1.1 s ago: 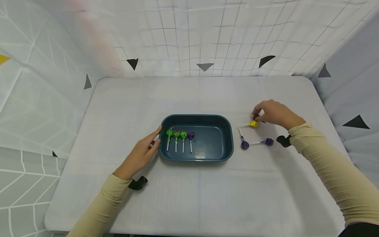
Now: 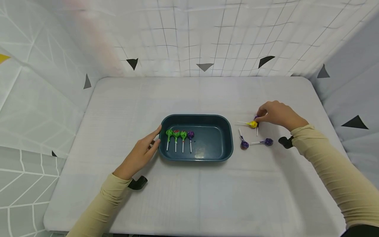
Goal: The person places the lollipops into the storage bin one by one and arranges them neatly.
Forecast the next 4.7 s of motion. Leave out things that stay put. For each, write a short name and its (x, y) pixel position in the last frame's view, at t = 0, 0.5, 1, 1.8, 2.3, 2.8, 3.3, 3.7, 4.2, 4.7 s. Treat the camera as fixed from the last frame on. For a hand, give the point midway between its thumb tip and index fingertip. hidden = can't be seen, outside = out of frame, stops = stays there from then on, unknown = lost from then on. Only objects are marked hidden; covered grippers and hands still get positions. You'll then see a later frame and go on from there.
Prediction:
purple lollipop: (258, 124) (257, 123) (256, 121) (247, 120) (241, 122) (236, 123) (229, 125) (224, 125) (218, 128) (210, 132)
right hand: (260, 120) (261, 118) (259, 117) (250, 117) (244, 119) (239, 119) (232, 121) (227, 121) (221, 124) (213, 128)

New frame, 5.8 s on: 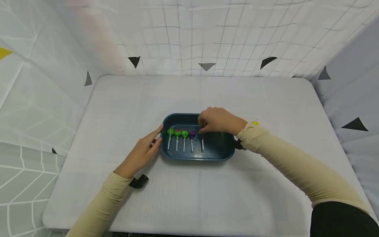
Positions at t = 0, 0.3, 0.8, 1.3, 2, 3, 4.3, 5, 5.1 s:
right hand: (205, 132) (203, 133) (202, 134) (202, 134) (202, 134) (202, 134) (219, 126) (232, 123) (235, 123)

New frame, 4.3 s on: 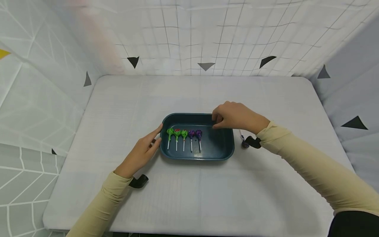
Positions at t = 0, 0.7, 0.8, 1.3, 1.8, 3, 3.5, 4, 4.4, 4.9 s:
right hand: (218, 126) (232, 123) (235, 123) (246, 125) (260, 131) (271, 141) (269, 142) (269, 143) (268, 141) (265, 138)

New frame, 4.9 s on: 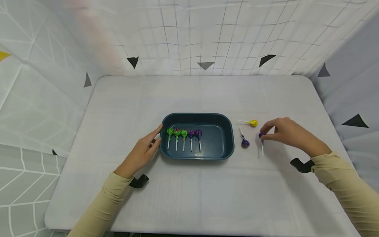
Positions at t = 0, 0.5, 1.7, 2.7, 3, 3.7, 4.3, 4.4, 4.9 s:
purple lollipop: (262, 140) (255, 136) (233, 131) (216, 132) (211, 133) (206, 136) stops
right hand: (264, 137) (257, 134) (237, 128) (219, 130) (214, 131) (209, 132) stops

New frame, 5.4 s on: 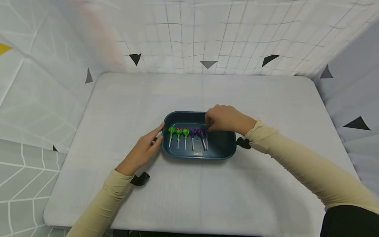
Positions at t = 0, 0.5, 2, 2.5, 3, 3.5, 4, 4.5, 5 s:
purple lollipop: (246, 140) (246, 140) (246, 139) (246, 142) (251, 149) (252, 147) (251, 147) (251, 143) (251, 137)
right hand: (212, 129) (226, 126) (251, 143) (251, 143) (253, 144) (254, 145) (253, 145) (254, 141) (254, 135)

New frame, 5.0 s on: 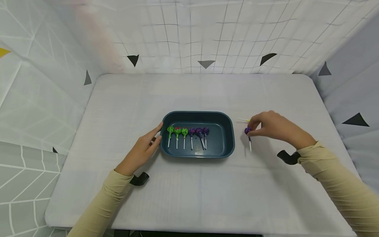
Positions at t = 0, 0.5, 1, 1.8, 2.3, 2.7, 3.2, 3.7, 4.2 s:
purple lollipop: (249, 136) (243, 130) (234, 130) (222, 132) (216, 134) (213, 135) stops
right hand: (252, 134) (248, 129) (239, 128) (227, 130) (220, 132) (217, 133) (216, 133) (217, 133) (221, 127)

